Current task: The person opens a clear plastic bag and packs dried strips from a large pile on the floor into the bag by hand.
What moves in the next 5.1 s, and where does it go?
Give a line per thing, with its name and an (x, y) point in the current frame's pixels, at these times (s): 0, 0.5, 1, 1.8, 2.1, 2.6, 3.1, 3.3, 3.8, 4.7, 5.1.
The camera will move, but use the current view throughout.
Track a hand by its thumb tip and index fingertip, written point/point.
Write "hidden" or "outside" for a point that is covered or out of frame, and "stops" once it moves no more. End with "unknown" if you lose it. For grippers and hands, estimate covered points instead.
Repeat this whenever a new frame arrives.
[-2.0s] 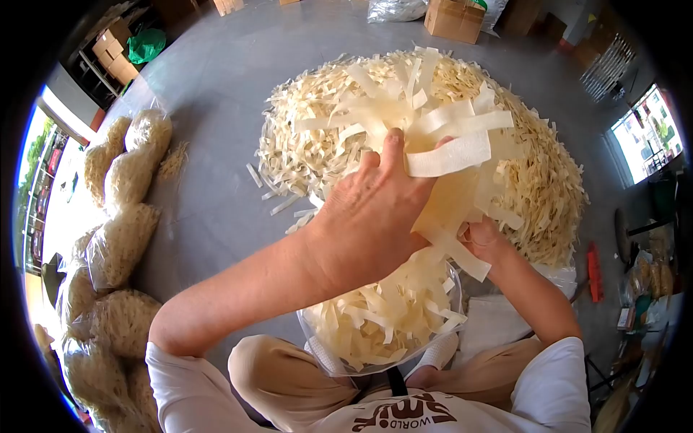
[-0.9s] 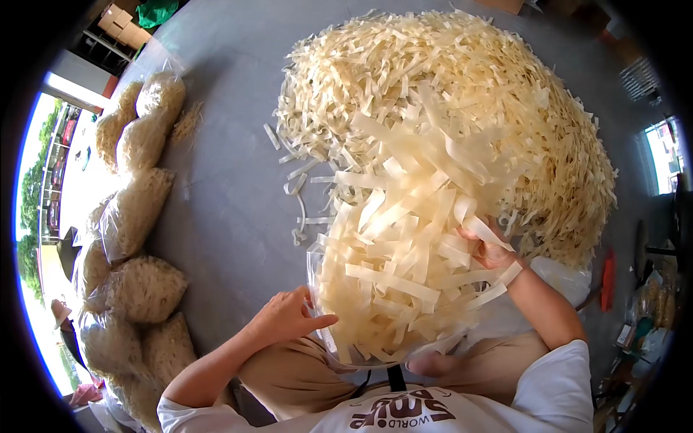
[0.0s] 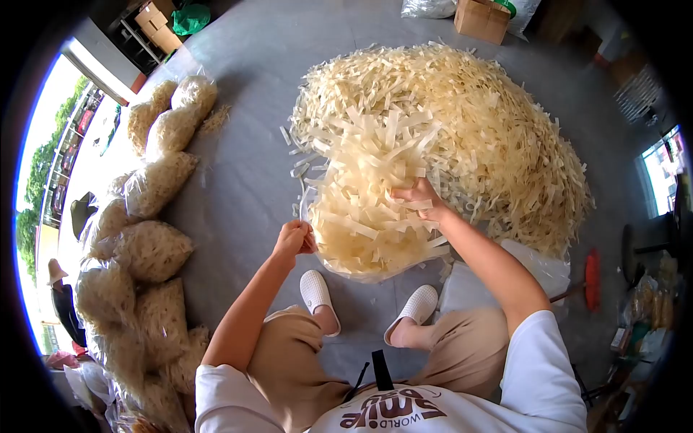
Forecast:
clear plastic bag: (370, 227) (363, 233) (361, 239) (361, 238) (361, 238) (353, 244) (352, 261) (350, 260) (347, 262) (340, 272) (336, 258)
bunch of pale dried strips: (379, 162) (358, 188) (343, 200) hidden hidden hidden hidden hidden hidden hidden hidden
left hand: (306, 223)/(311, 231) (291, 221)/(299, 234) (292, 211)/(296, 209) (287, 212)/(294, 205) (288, 210)/(291, 208) (271, 217)/(275, 224) (264, 221)/(271, 227) (262, 218)/(268, 223) (265, 221)/(267, 221) (271, 260)/(263, 279) (254, 247)/(258, 267)
right hand: (393, 198)/(389, 187) (389, 218)/(383, 200) (376, 234)/(366, 210) (418, 212)/(415, 192) (419, 227)/(425, 227) (439, 205)/(438, 219) (448, 213)/(450, 228) (441, 224)/(446, 226) (438, 225)/(445, 228) (414, 268)/(445, 262) (423, 221)/(426, 237)

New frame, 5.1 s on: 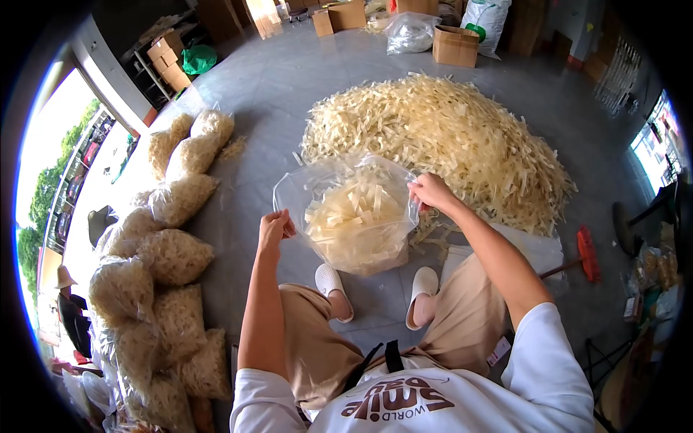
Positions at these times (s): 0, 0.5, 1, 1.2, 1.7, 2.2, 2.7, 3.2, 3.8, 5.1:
clear plastic bag: (351, 214) (319, 203) (320, 215) (324, 214) (299, 203) (305, 203) (383, 178) (375, 152) (330, 183) (336, 182)
left hand: (288, 210)/(290, 226) (233, 198)/(244, 208) (233, 202)/(244, 213) (240, 200)/(251, 212) (204, 179)/(215, 191) (269, 162)/(274, 173) (342, 127)/(347, 135) (297, 108)/(304, 116) (271, 158)/(272, 169) (291, 252)/(296, 257)
right hand: (410, 184)/(415, 196) (376, 155)/(377, 173) (371, 162)/(375, 180) (374, 169)/(382, 188) (357, 152)/(356, 166) (363, 178)/(358, 186) (447, 143)/(440, 146) (457, 113)/(445, 120) (388, 159)/(389, 173) (459, 155)/(468, 144)

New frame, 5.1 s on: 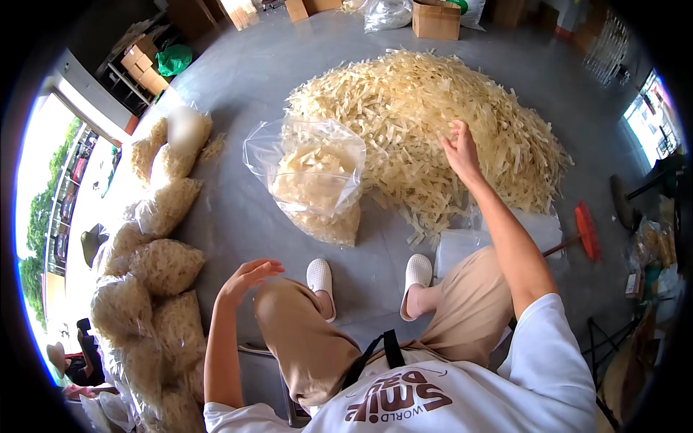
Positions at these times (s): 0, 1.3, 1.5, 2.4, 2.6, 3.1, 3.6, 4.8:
left hand: (266, 262)/(274, 264) (359, 241)/(368, 255) (361, 237)/(370, 252) (358, 225)/(362, 240) (387, 233)/(376, 235) (417, 262)/(414, 253) (407, 258)/(391, 253) (416, 195)/(408, 173)
right hand: (442, 137)/(452, 124) (502, 283)/(500, 280) (499, 288)/(497, 286) (490, 295)/(489, 293) (488, 298)/(488, 297) (475, 290)/(474, 287) (468, 234)/(468, 228) (420, 172)/(431, 173)

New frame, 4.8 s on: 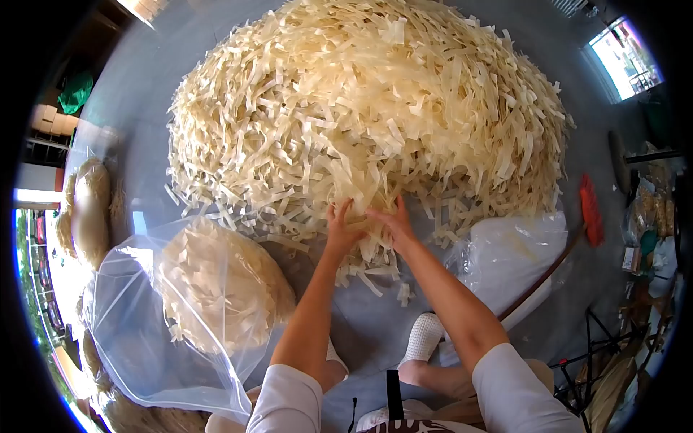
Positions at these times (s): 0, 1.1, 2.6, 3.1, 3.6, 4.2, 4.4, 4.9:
bunch of pale dried strips: (363, 195) (119, 325) hidden hidden hidden hidden hidden hidden
left hand: (368, 236)/(349, 199) (154, 381)/(139, 355) (350, 300)/(310, 292) (364, 284)/(313, 297) unknown
right hand: (368, 209)/(387, 191) (165, 351)/(146, 305) (387, 281)/(399, 261) (410, 192)/(411, 169) (384, 238)/(371, 208) (465, 105)/(496, 90) (464, 115)/(490, 98) (454, 140)/(478, 116)

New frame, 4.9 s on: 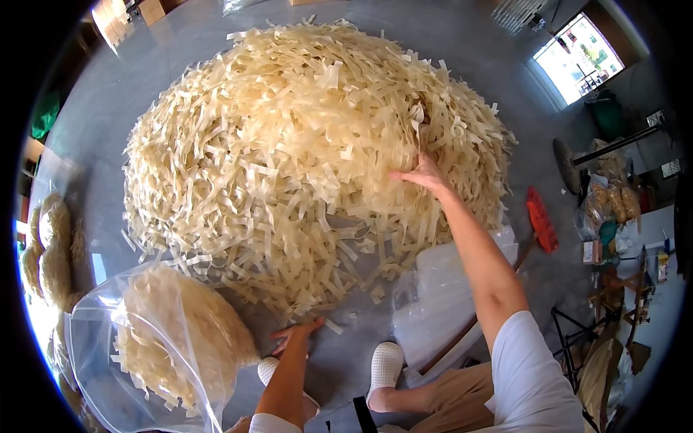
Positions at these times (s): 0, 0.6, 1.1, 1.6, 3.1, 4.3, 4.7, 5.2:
bunch of pale dried strips: hidden hidden hidden hidden hidden (324, 266) (317, 270) (308, 286)
right hand: (387, 177)/(412, 151) (336, 288)/(328, 248) (469, 174)/(484, 175) (435, 199)/(451, 187) (438, 222)/(452, 213) (348, 278)/(372, 246) (336, 301)/(344, 271) (343, 365)/(358, 257)

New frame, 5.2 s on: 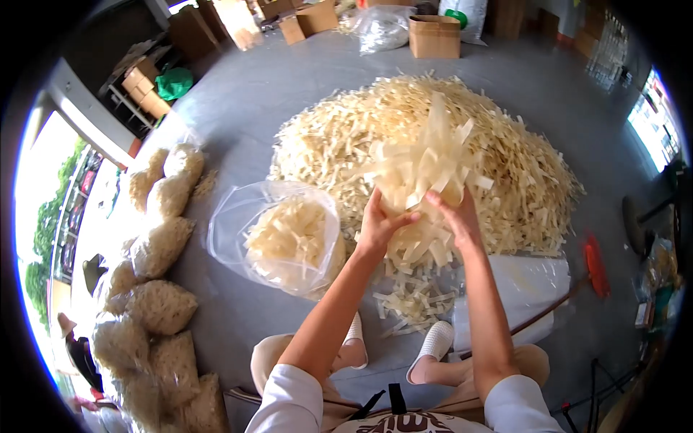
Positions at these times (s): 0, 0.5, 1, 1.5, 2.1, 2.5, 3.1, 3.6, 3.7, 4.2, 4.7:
clear plastic bag: (278, 237) (278, 237) (288, 247) (269, 251) stops
bunch of pale dried strips: (422, 173) (255, 162) (279, 234) hidden hidden hidden hidden hidden hidden hidden hidden
left hand: (417, 216)/(399, 181) (254, 213)/(240, 175) (242, 238)/(233, 220) (187, 247)/(191, 256) (217, 238)/(214, 228) (271, 242)/(268, 237) (221, 255)/(219, 259) (308, 303)/(308, 254) (386, 314)/(394, 278) (394, 341)/(368, 338) (389, 274)/(371, 275)
right hand: (429, 193)/(442, 174) (258, 194)/(279, 169) (317, 207)/(321, 189) (312, 227)/(322, 235) (308, 243)/(322, 244) (369, 256)/(370, 237) (394, 287)/(397, 269) (435, 258)/(443, 241) (447, 259)/(455, 243) (432, 310)/(453, 306) (412, 250)/(423, 231)

